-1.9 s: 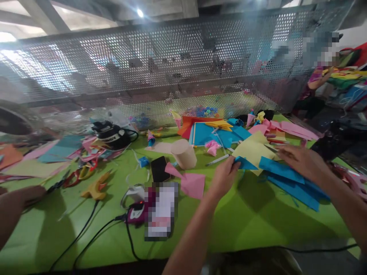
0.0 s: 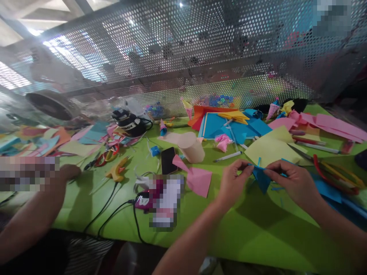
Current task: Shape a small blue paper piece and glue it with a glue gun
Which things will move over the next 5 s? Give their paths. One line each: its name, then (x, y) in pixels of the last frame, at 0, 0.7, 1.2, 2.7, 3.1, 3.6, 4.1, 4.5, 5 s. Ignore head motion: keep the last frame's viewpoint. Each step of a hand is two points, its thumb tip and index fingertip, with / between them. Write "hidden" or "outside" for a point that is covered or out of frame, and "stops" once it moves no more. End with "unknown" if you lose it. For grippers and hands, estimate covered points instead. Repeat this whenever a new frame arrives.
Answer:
small blue folded paper piece: (261, 177) (264, 175) (266, 175) (268, 179) (265, 177) (265, 174) (265, 172) (265, 172) (254, 164)
left hand: (253, 167)/(253, 169) (257, 178)/(257, 182) (259, 177)/(258, 183) (261, 179)/(260, 184) (257, 175)/(257, 181) (258, 175)/(258, 180) (261, 176)/(258, 179) (259, 176)/(258, 181) (251, 166)/(249, 174)
right hand: (264, 170)/(266, 173) (265, 171)/(266, 169) (269, 167)/(265, 166) (271, 167)/(270, 169) (275, 162)/(267, 165) (264, 169)/(267, 168) (266, 167)/(267, 166) (265, 168)/(267, 168) (260, 172)/(262, 175)

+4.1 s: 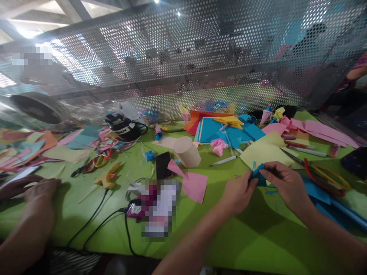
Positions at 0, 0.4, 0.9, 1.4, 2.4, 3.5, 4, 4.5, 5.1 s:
small blue folded paper piece: (259, 176) (259, 176) (249, 168) (254, 171) (265, 167) (246, 170) (241, 168) (256, 176) (255, 179)
left hand: (256, 180)/(253, 183) (254, 180)/(253, 185) (246, 170)/(244, 178) (250, 174)/(247, 182) (245, 169)/(244, 181) (242, 164)/(243, 171) (237, 162)/(238, 171) (251, 174)/(251, 182) (251, 177)/(251, 184)
right hand: (260, 171)/(261, 170) (259, 172)/(262, 172) (254, 176)/(257, 178) (258, 173)/(259, 175) (270, 163)/(274, 167) (249, 180)/(250, 179) (253, 188)/(253, 188) (259, 174)/(258, 174) (259, 174)/(258, 174)

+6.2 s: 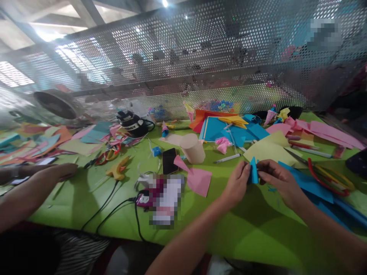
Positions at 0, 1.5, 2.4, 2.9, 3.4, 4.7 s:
small blue folded paper piece: (253, 172) (257, 174) (247, 164) (247, 163) (245, 161) (241, 166)
pink glue gun: hidden hidden outside outside outside (269, 173)
right hand: (258, 172)/(257, 168) (261, 173)/(259, 167) (322, 173)/(318, 164) outside outside (268, 185)/(266, 178)

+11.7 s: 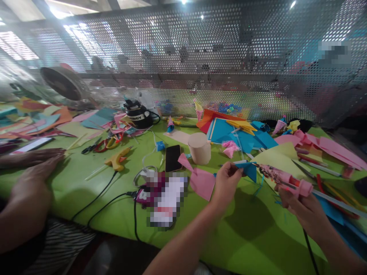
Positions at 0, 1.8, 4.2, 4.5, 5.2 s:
small blue folded paper piece: (249, 170) (246, 169) (218, 150) (221, 153) (229, 157)
small blue paper triangle: hidden hidden (224, 175) (227, 177) (242, 181)
left hand: (244, 169)/(240, 172) (242, 166)/(237, 171) (213, 151)/(209, 158) (217, 152)/(213, 157) (226, 157)/(221, 162)

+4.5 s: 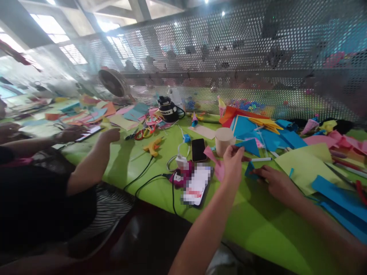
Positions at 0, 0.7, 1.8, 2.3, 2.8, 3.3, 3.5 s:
small blue folded paper piece: (249, 147) (258, 151) (267, 158) (270, 160) stops
small blue paper triangle: (251, 171) (271, 174) (280, 165) (282, 167) stops
left hand: (245, 145)/(240, 150) (254, 150)/(248, 155) (262, 158)/(259, 159) (266, 162)/(265, 160) (268, 163)/(266, 161) (269, 162)/(267, 161) (271, 158)/(267, 161)
right hand: (261, 178)/(251, 173) (271, 165)/(271, 168) (280, 160)/(276, 158) stops

